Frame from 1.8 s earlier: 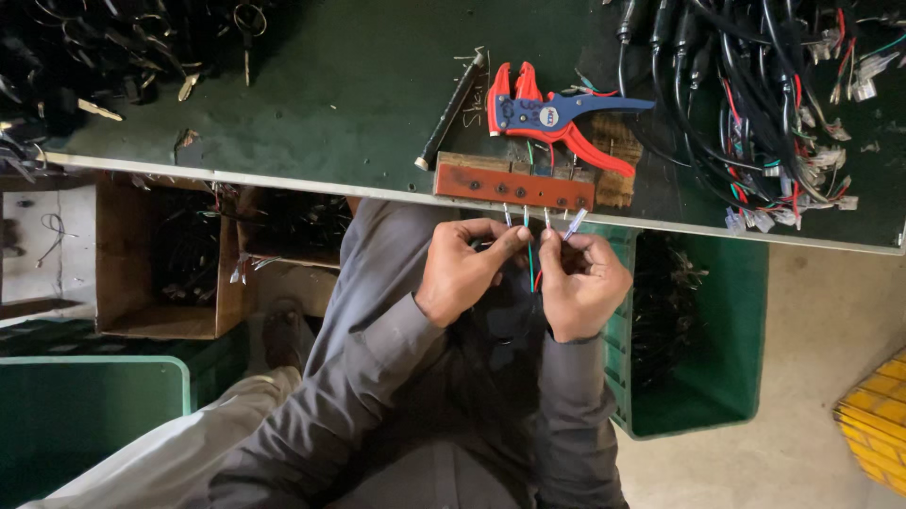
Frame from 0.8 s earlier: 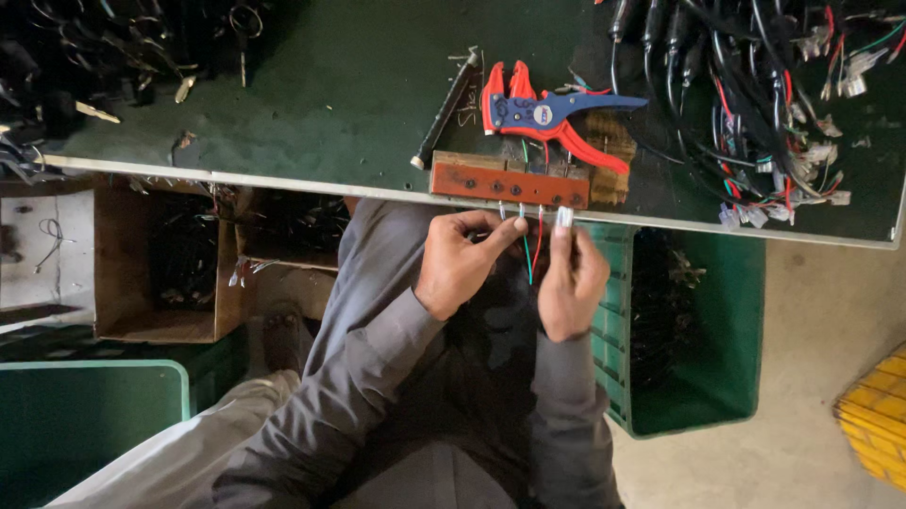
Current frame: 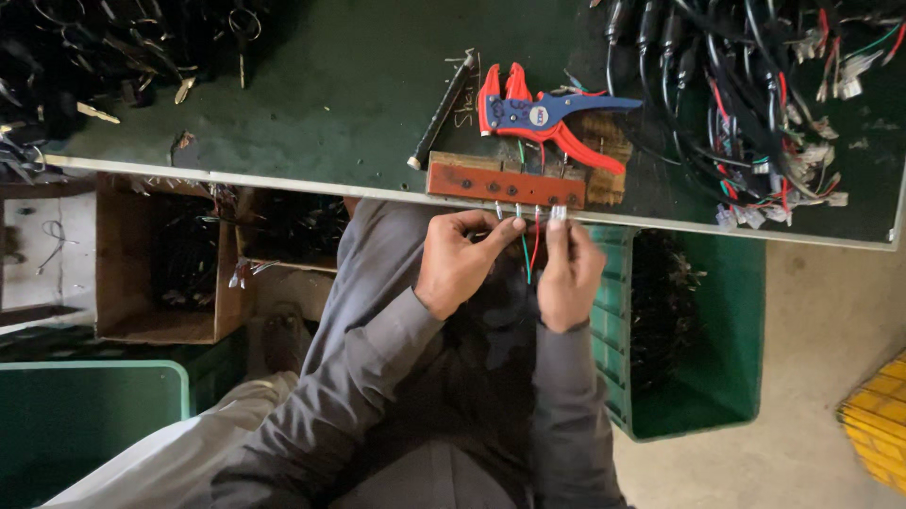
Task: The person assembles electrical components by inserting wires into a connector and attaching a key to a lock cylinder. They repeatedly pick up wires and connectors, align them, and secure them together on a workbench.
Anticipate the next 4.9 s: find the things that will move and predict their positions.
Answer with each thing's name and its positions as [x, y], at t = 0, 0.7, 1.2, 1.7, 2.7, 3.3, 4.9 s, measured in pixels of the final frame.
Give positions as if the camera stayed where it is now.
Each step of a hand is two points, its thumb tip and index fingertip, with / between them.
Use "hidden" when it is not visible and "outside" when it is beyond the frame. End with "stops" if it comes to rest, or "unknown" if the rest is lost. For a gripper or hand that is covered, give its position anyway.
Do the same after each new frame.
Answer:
black ignition lock with wire harness: [529, 269] [531, 268] [516, 258] [481, 269] [511, 290] [506, 299] hidden
black-headed key set: hidden hidden hidden hidden [553, 334] [602, 325] hidden
left hand: [518, 222]/[512, 241] [518, 222]/[507, 245] [511, 219]/[507, 225] [523, 390]/[529, 350] [522, 365]/[531, 315] [519, 344]/[542, 303] outside
right hand: [558, 229]/[543, 235] [561, 226]/[541, 233] [519, 228]/[511, 238] [538, 227]/[532, 229] [542, 345]/[560, 322] [621, 330]/[621, 318] [651, 269]/[639, 267]

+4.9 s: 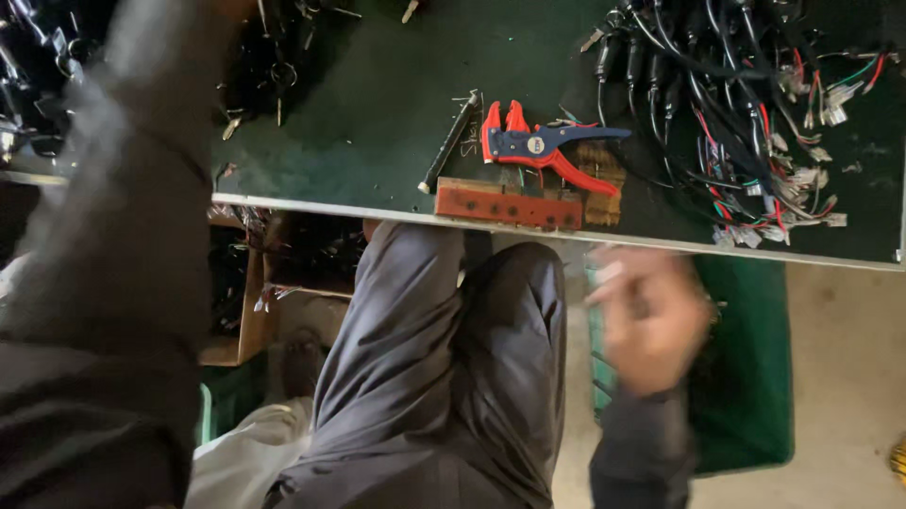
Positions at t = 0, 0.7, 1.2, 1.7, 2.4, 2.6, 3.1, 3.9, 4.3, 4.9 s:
black ignition lock with wire harness: hidden hidden hidden [485, 312] [467, 323] [466, 323] [473, 329] [465, 322] [456, 308] [474, 303]
left hand: [392, 56]/[392, 59] [381, 81]/[387, 31] [439, 275]/[483, 228] [451, 279]/[448, 249] [494, 308]/[498, 286] [492, 322]/[511, 286] [509, 316]/[513, 301] [498, 307]/[495, 302] [486, 295]/[489, 289] [486, 265]/[484, 256]
right hand: [615, 274]/[605, 273] [550, 341]/[541, 329] [540, 332]/[535, 320] [586, 310]/[553, 314] [521, 324]/[518, 312] [528, 318]/[526, 307] [527, 334]/[518, 315] [508, 319]/[506, 319] [496, 304]/[496, 306] [512, 263]/[516, 264]

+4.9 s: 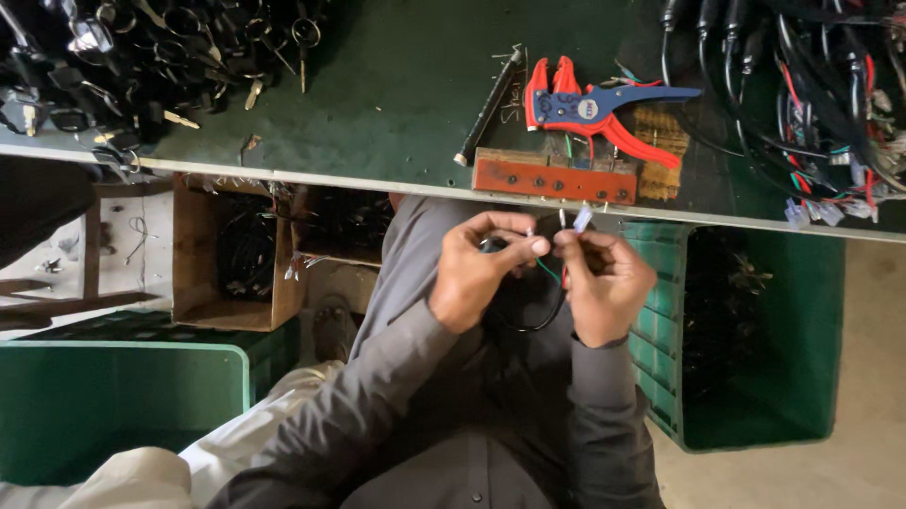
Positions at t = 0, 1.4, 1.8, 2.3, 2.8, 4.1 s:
black ignition lock with wire harness: [521, 283] [546, 273] [549, 271] [560, 265] [559, 267] [542, 261]
left hand: [537, 241]/[534, 230] [550, 222]/[553, 235] [549, 221]/[550, 235] [551, 216]/[552, 231] [551, 216]/[550, 230] [547, 217]/[537, 221]
right hand: [565, 239]/[570, 240] [582, 229]/[586, 234] [578, 217]/[582, 223] [609, 210]/[610, 209] [587, 236]/[574, 236] [556, 224]/[542, 225]

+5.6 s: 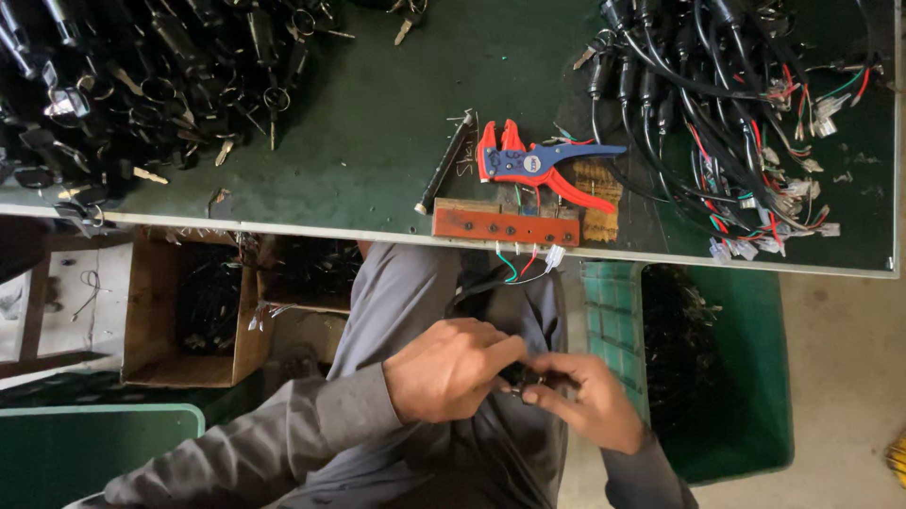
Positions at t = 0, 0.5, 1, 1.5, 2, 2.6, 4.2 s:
black ignition lock with wire harness: [484, 297] [484, 324] [485, 327] [501, 334] [502, 343] [324, 331] hidden
black-headed key set: [545, 380] [626, 349] [556, 354] [561, 364] [574, 359] hidden hidden
left hand: [500, 387]/[506, 362] [492, 367]/[504, 328] [488, 355]/[505, 320] [502, 365]/[530, 335] [504, 366]/[531, 339] [354, 358]/[347, 329] unknown
right hand: [528, 395]/[526, 374] [615, 351]/[617, 341] [548, 347]/[564, 339] [535, 363]/[547, 349] [542, 364]/[554, 347] [515, 356]/[503, 329] [538, 360]/[537, 346]

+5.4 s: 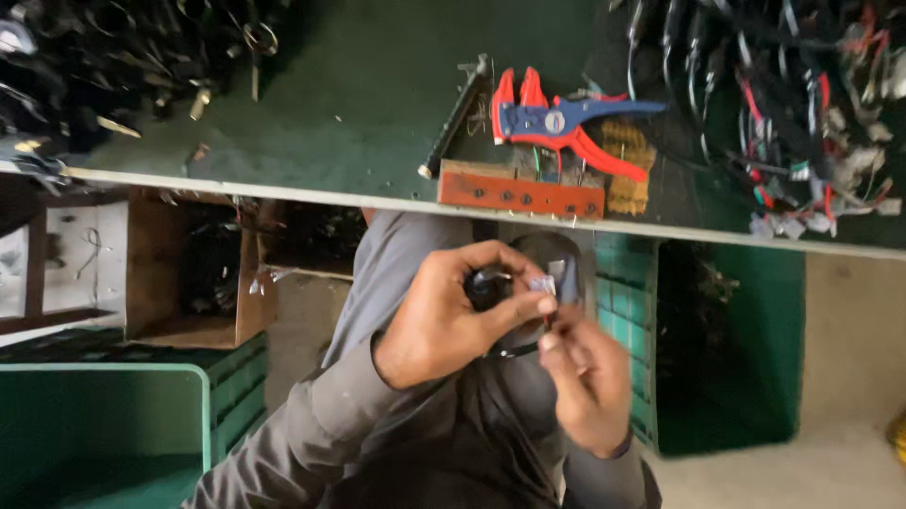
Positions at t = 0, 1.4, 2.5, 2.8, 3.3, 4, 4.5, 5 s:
black ignition lock with wire harness: [498, 300] [516, 289] [527, 278] [524, 278] [527, 284] [527, 285] [525, 286] [536, 287]
left hand: [546, 306]/[542, 289] [538, 272]/[541, 271] [518, 249]/[515, 252] [516, 246]/[516, 250] [518, 245]/[517, 249] [517, 242]/[517, 246] [515, 243]/[513, 243] [521, 242]/[520, 250]
right hand: [550, 337]/[535, 329] [554, 286]/[555, 287] [542, 252]/[554, 266] [542, 253]/[555, 267] [543, 254]/[555, 267] [540, 250]/[553, 264] [538, 253]/[552, 263] [564, 261]/[576, 255]

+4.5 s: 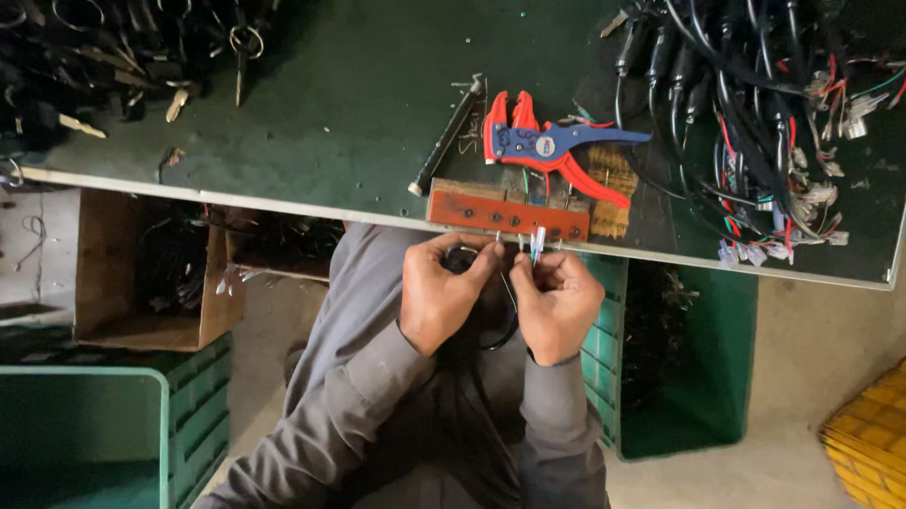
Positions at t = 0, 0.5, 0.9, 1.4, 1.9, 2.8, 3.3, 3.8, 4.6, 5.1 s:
black ignition lock with wire harness: [504, 290] [516, 292] [515, 293] [516, 294] [521, 296] [517, 288] [501, 309] [512, 329] [505, 315] [512, 331]
black-headed key set: hidden hidden hidden hidden hidden hidden hidden [553, 361] [608, 370] [576, 373]
left hand: [496, 248]/[495, 247] [502, 247]/[501, 254] [516, 255]/[513, 272] [513, 254]/[513, 269] [517, 255]/[515, 270] [515, 247]/[512, 252] [527, 402]/[558, 342] [519, 380]/[540, 347] [505, 352]/[529, 315] [514, 364]/[543, 327]
right hand: [518, 257]/[531, 268] [544, 267]/[556, 261] [549, 262]/[560, 268] [568, 264]/[558, 268] [562, 255]/[550, 262] [541, 254]/[529, 253] [522, 250]/[520, 245] [574, 348]/[538, 352] [594, 364]/[598, 351] [557, 352]/[566, 343]

